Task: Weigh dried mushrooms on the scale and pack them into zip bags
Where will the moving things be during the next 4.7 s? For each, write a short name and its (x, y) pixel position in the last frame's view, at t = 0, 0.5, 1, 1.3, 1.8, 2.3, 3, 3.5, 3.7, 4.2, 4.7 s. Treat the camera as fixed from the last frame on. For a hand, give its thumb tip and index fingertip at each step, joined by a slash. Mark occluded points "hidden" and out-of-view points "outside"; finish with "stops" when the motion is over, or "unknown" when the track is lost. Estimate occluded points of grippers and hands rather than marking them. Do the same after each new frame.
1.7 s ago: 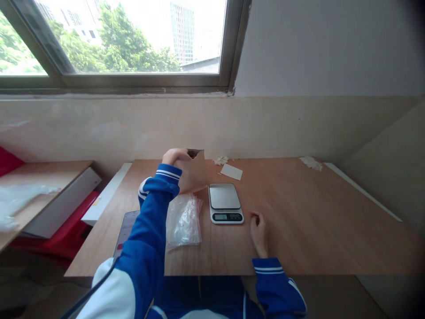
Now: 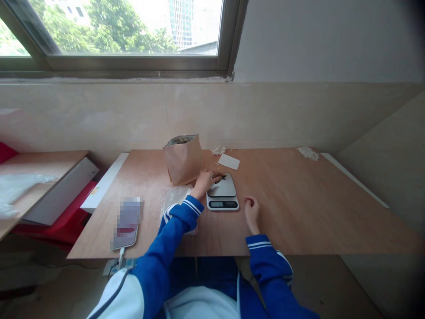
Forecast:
brown paper pouch: (183, 159) (183, 159) (183, 159) (191, 171) (192, 168) (193, 166) (181, 159) (181, 159) (181, 159) (192, 165) hidden
left hand: (220, 178)/(219, 177) (215, 181)/(219, 181) (190, 144)/(192, 144) (190, 153)/(192, 155) (194, 164)/(194, 159) (193, 160)/(193, 156) (215, 181)/(219, 180) (215, 173)/(218, 168) (191, 151)/(192, 144) (190, 157)/(192, 161) unknown
right hand: (248, 200)/(245, 198) (226, 166)/(221, 169) (240, 176)/(233, 176) (254, 196)/(247, 193) (255, 197)/(247, 196) (253, 196)/(245, 196) stops

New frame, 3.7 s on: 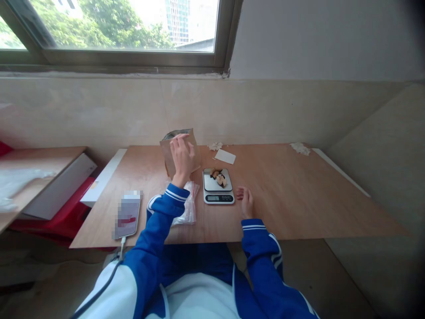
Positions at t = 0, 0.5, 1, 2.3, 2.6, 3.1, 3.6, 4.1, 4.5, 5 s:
brown paper pouch: (179, 152) (190, 158) hidden (193, 164) (189, 159) (183, 153) stops
oval dried mushroom slice: hidden hidden hidden hidden (189, 147) (182, 128) (211, 181) stops
left hand: (189, 145)/(190, 137) (189, 150)/(190, 155) unknown
right hand: (246, 188)/(238, 188) (246, 188)/(239, 188) (246, 188)/(238, 188) (246, 188)/(238, 189) (246, 188)/(238, 188) (246, 188)/(238, 189) (246, 188)/(238, 189) (246, 188)/(238, 189) (245, 189)/(238, 189) (236, 192)/(228, 192)

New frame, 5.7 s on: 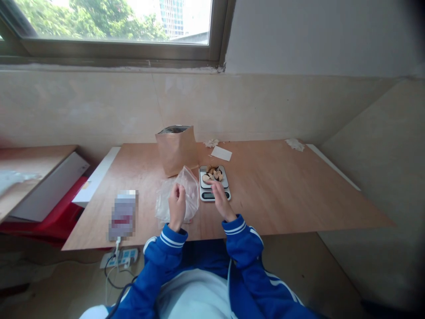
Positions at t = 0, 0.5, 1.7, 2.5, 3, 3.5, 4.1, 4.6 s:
clear zip bag: (187, 188) (192, 187) (203, 197) (198, 189) (201, 190) stops
oval dried mushroom slice: (207, 178) (206, 178) (203, 185) (198, 190) (199, 190) hidden hidden hidden
left hand: (182, 185)/(182, 195) (188, 183)/(192, 185) (200, 187)/(201, 177) (189, 185)/(192, 191) (193, 185)/(195, 188) stops
right hand: (214, 185)/(206, 183) (208, 183)/(205, 176) (199, 186)/(199, 183) (216, 180)/(216, 173) (215, 171)/(213, 168) (211, 174)/(205, 177) (210, 175)/(211, 169) (214, 164)/(212, 170)

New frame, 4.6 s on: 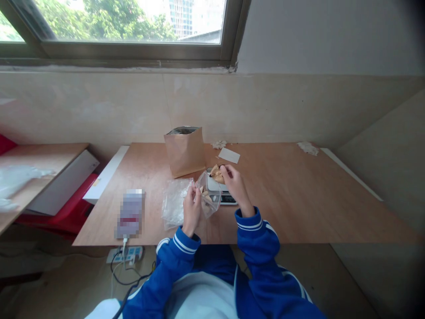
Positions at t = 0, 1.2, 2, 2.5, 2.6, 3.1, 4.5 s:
clear zip bag: (209, 195) (214, 195) (217, 200) (213, 204) (213, 205) (213, 203) (210, 202)
brown dried mushroom pieces: (216, 175) hidden (217, 198) hidden hidden hidden hidden
left hand: (200, 188)/(202, 191) (200, 189)/(195, 183) (208, 202)/(206, 192) (193, 189)/(196, 194) (192, 189)/(196, 192) (191, 188)/(191, 187) (203, 195)/(206, 193)
right hand: (222, 167)/(219, 173) (227, 191)/(216, 187) (231, 190)/(219, 189) (236, 192)/(225, 198) (236, 192)/(224, 198) (234, 193)/(232, 194) (208, 193)/(206, 195)

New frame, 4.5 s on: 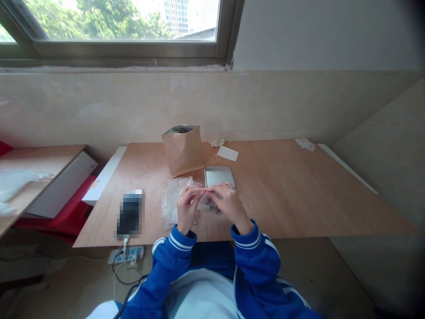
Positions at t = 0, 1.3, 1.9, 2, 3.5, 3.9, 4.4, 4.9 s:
left hand: (202, 194)/(205, 191) (192, 188)/(194, 188) (198, 190)/(199, 190) (195, 189)/(195, 190) (193, 188)/(193, 189) (188, 188)/(191, 189) (203, 195)/(194, 187) (190, 188)/(195, 193)
right hand: (207, 191)/(205, 193) (204, 189)/(203, 192) (204, 188)/(203, 193) (205, 189)/(204, 192) (219, 187)/(218, 192) (224, 187)/(225, 194) (233, 183)/(224, 186) (234, 183)/(226, 186)

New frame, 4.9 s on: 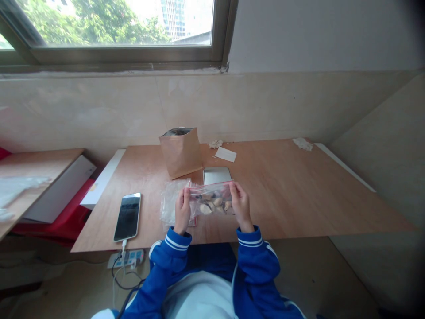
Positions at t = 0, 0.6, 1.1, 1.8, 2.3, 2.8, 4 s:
brown paper pouch: (181, 152) (181, 152) (181, 152) (187, 160) (193, 174) stops
clear zip bag: (211, 199) (231, 192) (249, 186) (252, 174) stops
oval dried mushroom slice: (206, 208) (226, 199) (235, 190) (249, 177) stops
left hand: (188, 189)/(193, 194) (185, 186)/(194, 191) (159, 155)/(163, 150) (176, 155)/(172, 148) (189, 183)/(190, 182) (190, 185)/(192, 184) (184, 182)/(185, 180)
right hand: (232, 183)/(224, 187) (251, 177)/(244, 184) (251, 181)/(258, 177) (222, 176)/(221, 164) (198, 188)/(194, 184) (189, 180)/(185, 171) (221, 168)/(221, 168)

